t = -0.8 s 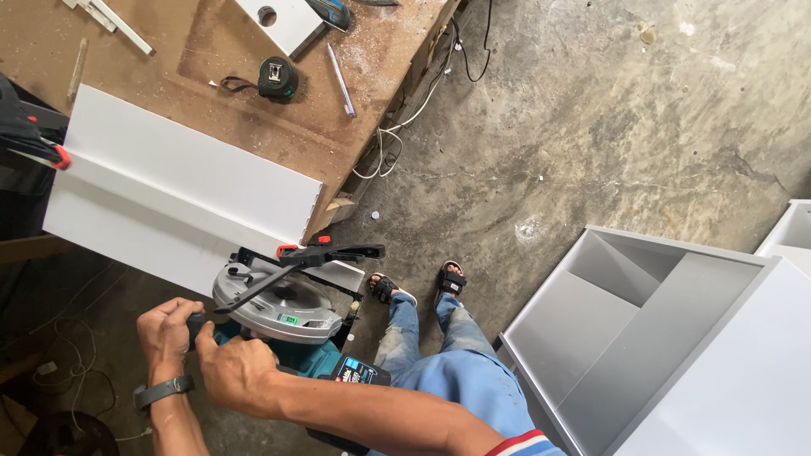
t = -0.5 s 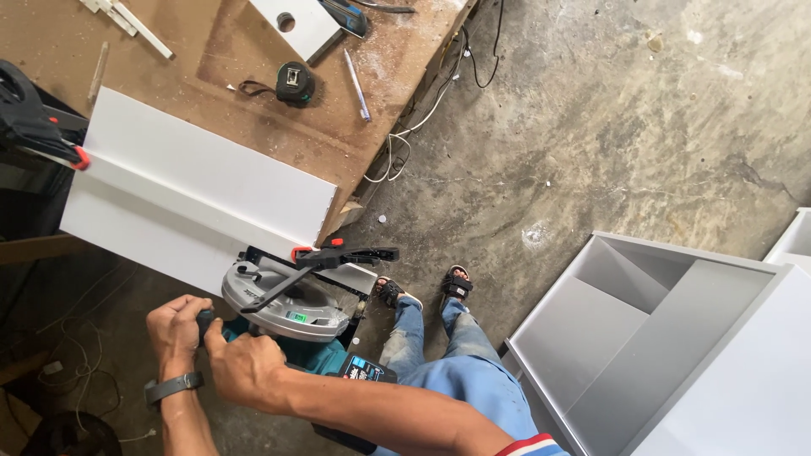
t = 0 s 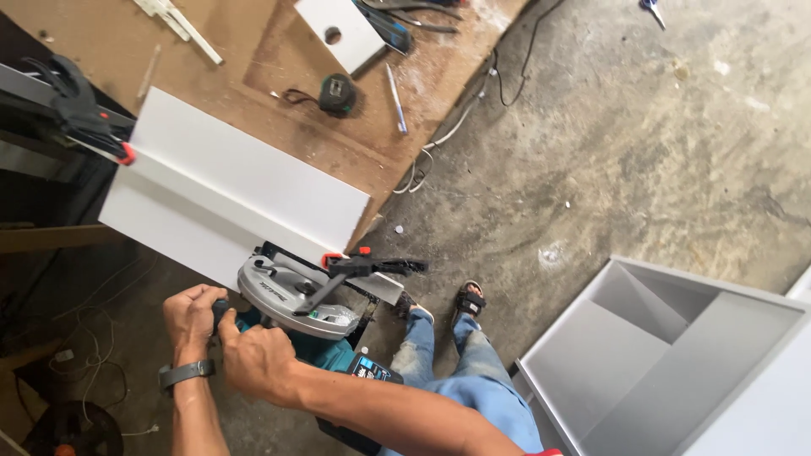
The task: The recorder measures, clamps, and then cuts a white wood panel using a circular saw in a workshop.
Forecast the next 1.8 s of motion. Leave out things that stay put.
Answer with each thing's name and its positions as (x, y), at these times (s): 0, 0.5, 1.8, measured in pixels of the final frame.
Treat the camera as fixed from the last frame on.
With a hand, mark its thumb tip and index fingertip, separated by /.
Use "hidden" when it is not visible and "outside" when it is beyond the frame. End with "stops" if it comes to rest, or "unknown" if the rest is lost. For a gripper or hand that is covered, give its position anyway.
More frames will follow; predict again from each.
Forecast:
teal and silver circular saw: (302, 313) (281, 303) (218, 274)
left hand: (219, 288)/(223, 297) (197, 280)/(201, 289) (130, 255)/(136, 260)
right hand: (236, 354)/(235, 310) (211, 346)/(212, 297) (130, 315)/(138, 268)

